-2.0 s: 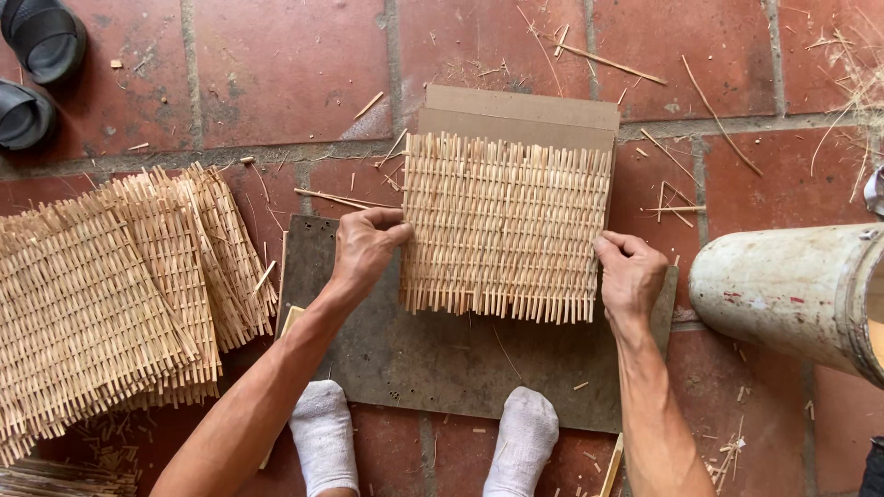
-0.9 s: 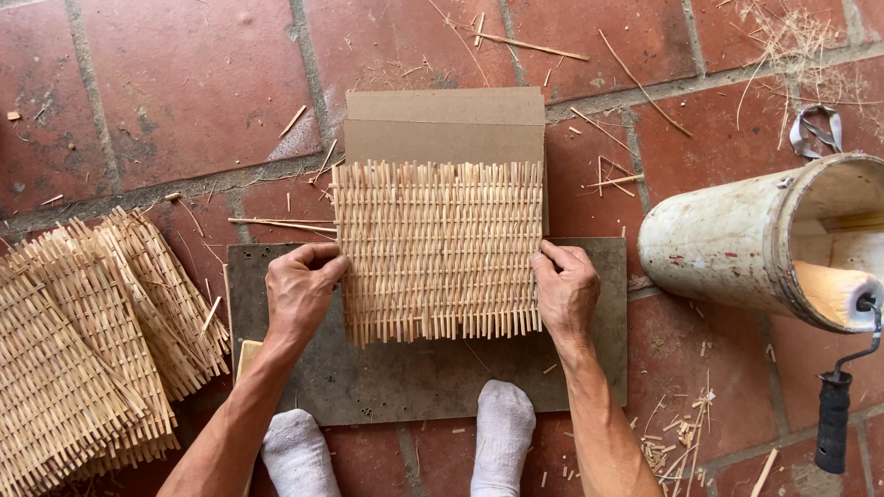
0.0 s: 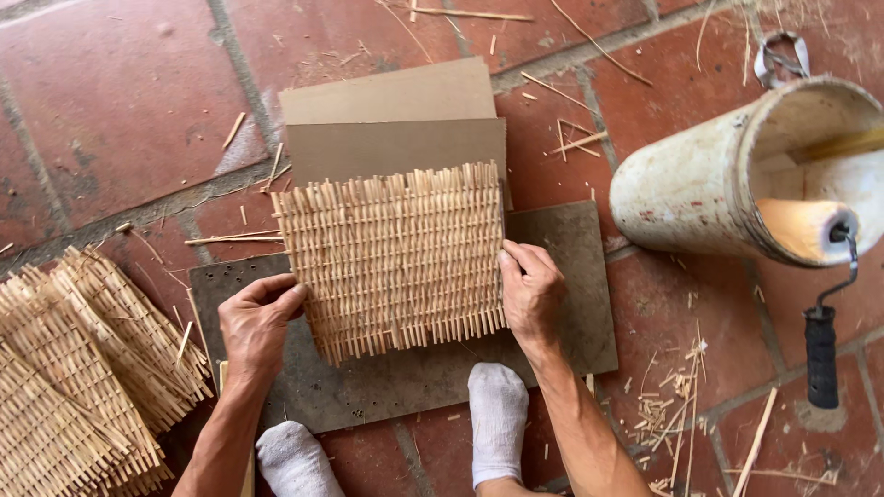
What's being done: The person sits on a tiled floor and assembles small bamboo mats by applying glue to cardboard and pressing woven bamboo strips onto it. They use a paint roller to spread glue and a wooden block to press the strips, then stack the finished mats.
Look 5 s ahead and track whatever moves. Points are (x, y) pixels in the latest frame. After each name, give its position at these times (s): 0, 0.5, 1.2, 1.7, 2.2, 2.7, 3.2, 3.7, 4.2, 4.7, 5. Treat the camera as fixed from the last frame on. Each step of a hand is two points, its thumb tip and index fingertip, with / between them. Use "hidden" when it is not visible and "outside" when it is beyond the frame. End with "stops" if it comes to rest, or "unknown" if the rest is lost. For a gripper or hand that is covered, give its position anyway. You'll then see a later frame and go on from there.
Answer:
woven bamboo mat: (396, 262) (394, 261) (419, 256) (453, 236) (450, 253) (452, 253) (431, 267) (363, 279) outside outside outside
left hand: (300, 288)/(295, 277) (298, 290)/(293, 279) (319, 283)/(314, 272) (305, 289)/(302, 273) (288, 321)/(277, 301) (308, 314)/(302, 293) (283, 333)/(279, 309) (197, 371)/(189, 350) outside outside outside
right hand: (506, 254)/(508, 241) (504, 258)/(507, 249) (516, 250)/(516, 241) (567, 238)/(567, 229) (575, 252)/(581, 244) (573, 256)/(579, 244) (575, 276)/(582, 262) (527, 265)/(536, 242) outside outside outside

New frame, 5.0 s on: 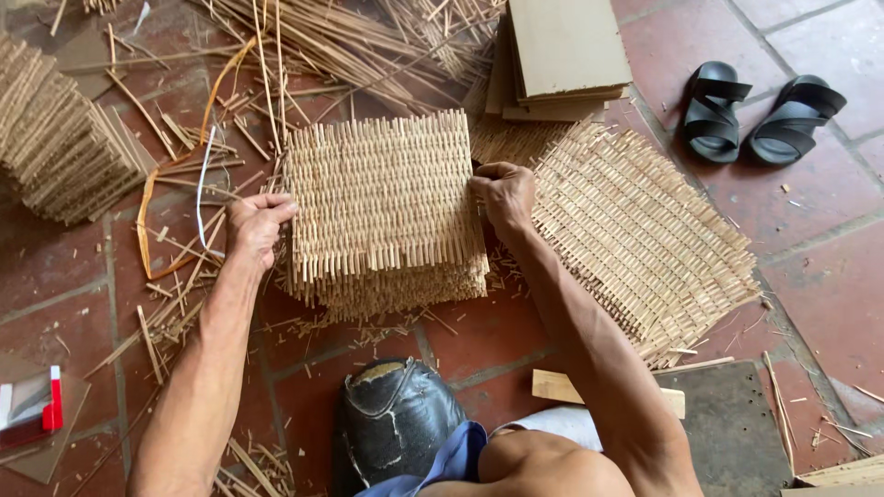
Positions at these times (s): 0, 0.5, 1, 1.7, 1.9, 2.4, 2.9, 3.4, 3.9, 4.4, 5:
left hand: (296, 205)/(290, 197) (304, 212)/(299, 204) (312, 215)/(299, 209) (319, 212)/(303, 205) (319, 212)/(306, 201) (350, 201)/(351, 196) (408, 199)/(383, 165) (387, 193)/(390, 180) (388, 192)/(396, 165) (400, 197)/(398, 167) (384, 193)/(359, 159)
right hand: (476, 177)/(476, 168) (477, 178)/(478, 170) (482, 184)/(479, 177) (486, 177)/(484, 172) (486, 178)/(480, 174) (470, 183)/(472, 190) (456, 189)/(448, 160) (420, 193)/(412, 160) (425, 193)/(406, 159) (416, 197)/(405, 161) (410, 193)/(422, 156)

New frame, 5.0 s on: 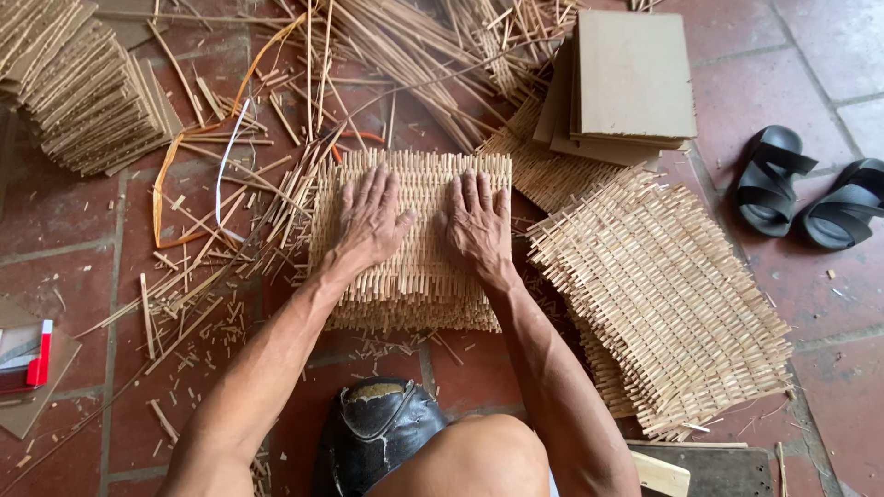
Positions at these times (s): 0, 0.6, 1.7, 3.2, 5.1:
left hand: (413, 211)/(393, 170) (415, 217)/(384, 169) (423, 228)/(412, 180) outside (675, 358)/(664, 352)
right hand: (439, 214)/(458, 177) (441, 211)/(461, 174) (413, 274)/(433, 217) outside unknown

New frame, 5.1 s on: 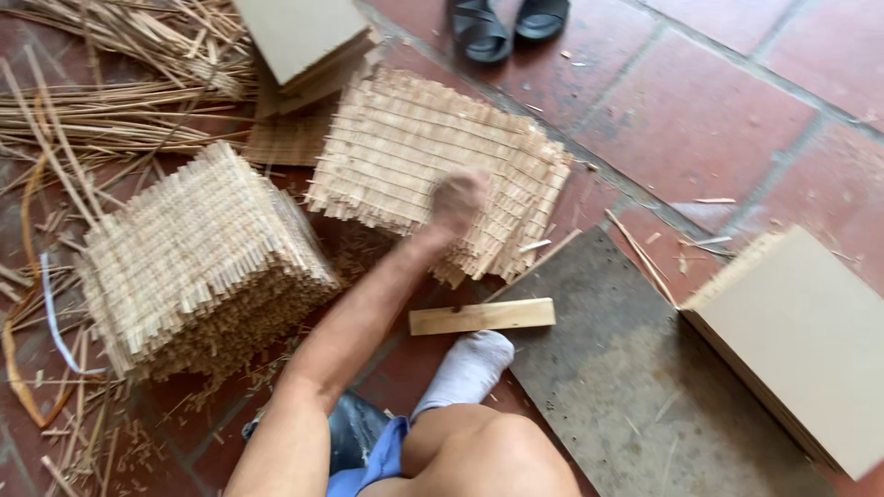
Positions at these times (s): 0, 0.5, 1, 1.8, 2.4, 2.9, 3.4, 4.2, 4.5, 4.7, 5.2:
woven bamboo mat: (421, 159) (438, 153) (582, 196) (628, 441) stops
thin bamboo stick tool: hidden hidden hidden outside outside outside outside (693, 435) (670, 399) (671, 399) (658, 388)
left hand: (487, 187)/(479, 189) (376, 138)/(356, 114) (496, 251)/(501, 217) (557, 379)/(558, 357) outside/(644, 475) outside/(636, 476) outside/(637, 475) (594, 492)/(636, 447) (598, 491)/(638, 444) stops

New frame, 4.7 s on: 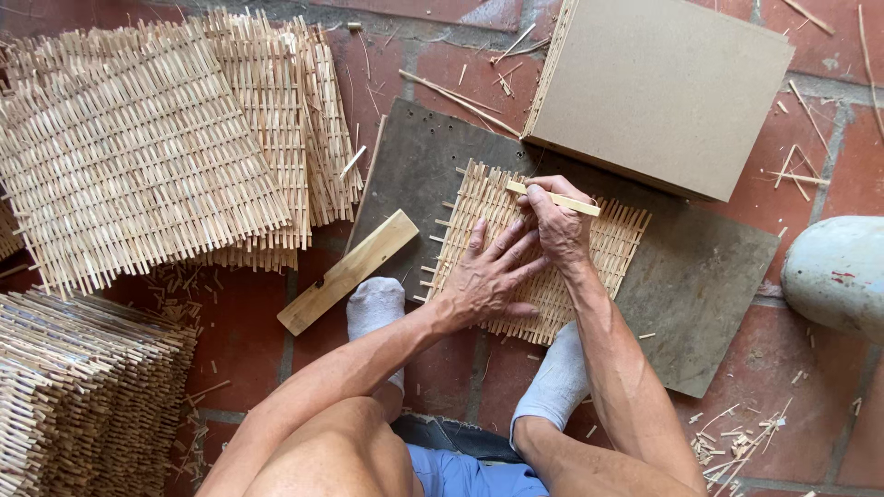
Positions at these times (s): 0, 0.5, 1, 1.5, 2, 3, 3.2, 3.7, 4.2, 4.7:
thin bamboo stick tool: (552, 197) (536, 196) (522, 184) (514, 182) (624, 209) (696, 301) (680, 304) (682, 307) (619, 236) (589, 229)
flat wooden block: (348, 272) (348, 272) (348, 272) (348, 272) (348, 272) (348, 272) (355, 286) (541, 280) (540, 276) (532, 269)
left hand: (537, 316)/(547, 253) (536, 312)/(544, 253) (536, 311)/(538, 251) (536, 311)/(535, 251) (537, 317)/(549, 257) (394, 270)/(375, 233) (380, 265)/(356, 232) (547, 298)/(560, 266) stops
right hand: (534, 188)/(526, 183) (517, 185)/(510, 180) (500, 175)/(492, 170) (499, 175)/(491, 169) (599, 184)/(589, 182) (693, 278)/(679, 269) (679, 288)/(667, 278) (682, 289)/(668, 281) (602, 222)/(595, 214) (573, 216)/(565, 212)

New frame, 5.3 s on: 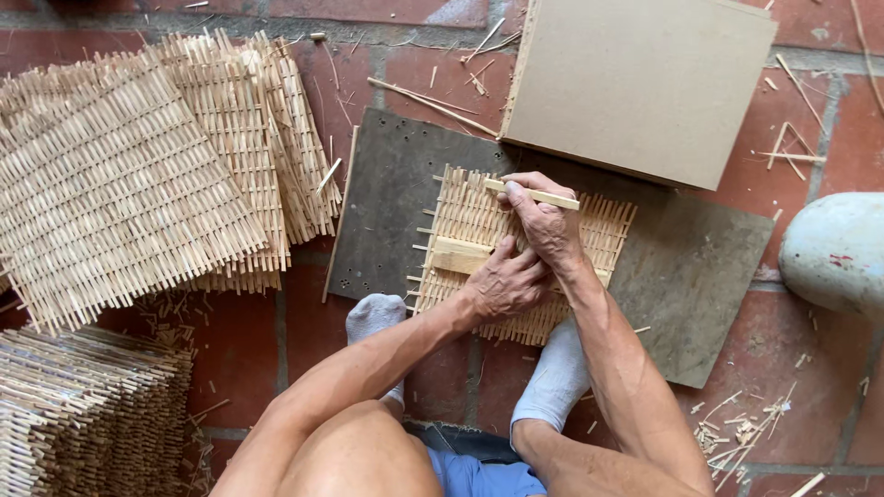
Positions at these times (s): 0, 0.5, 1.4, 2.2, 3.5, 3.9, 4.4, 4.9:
thin bamboo stick tool: (532, 195) (605, 205) (662, 317) (603, 360) (580, 350) (541, 338) (544, 331) (509, 329)
right hand: (513, 184)/(505, 179) (590, 187)/(578, 184) (630, 298)/(621, 293) (579, 349)/(574, 353) (553, 339)/(548, 341) (516, 331)/(514, 335) (517, 326)/(514, 328) (489, 327)/(488, 332)

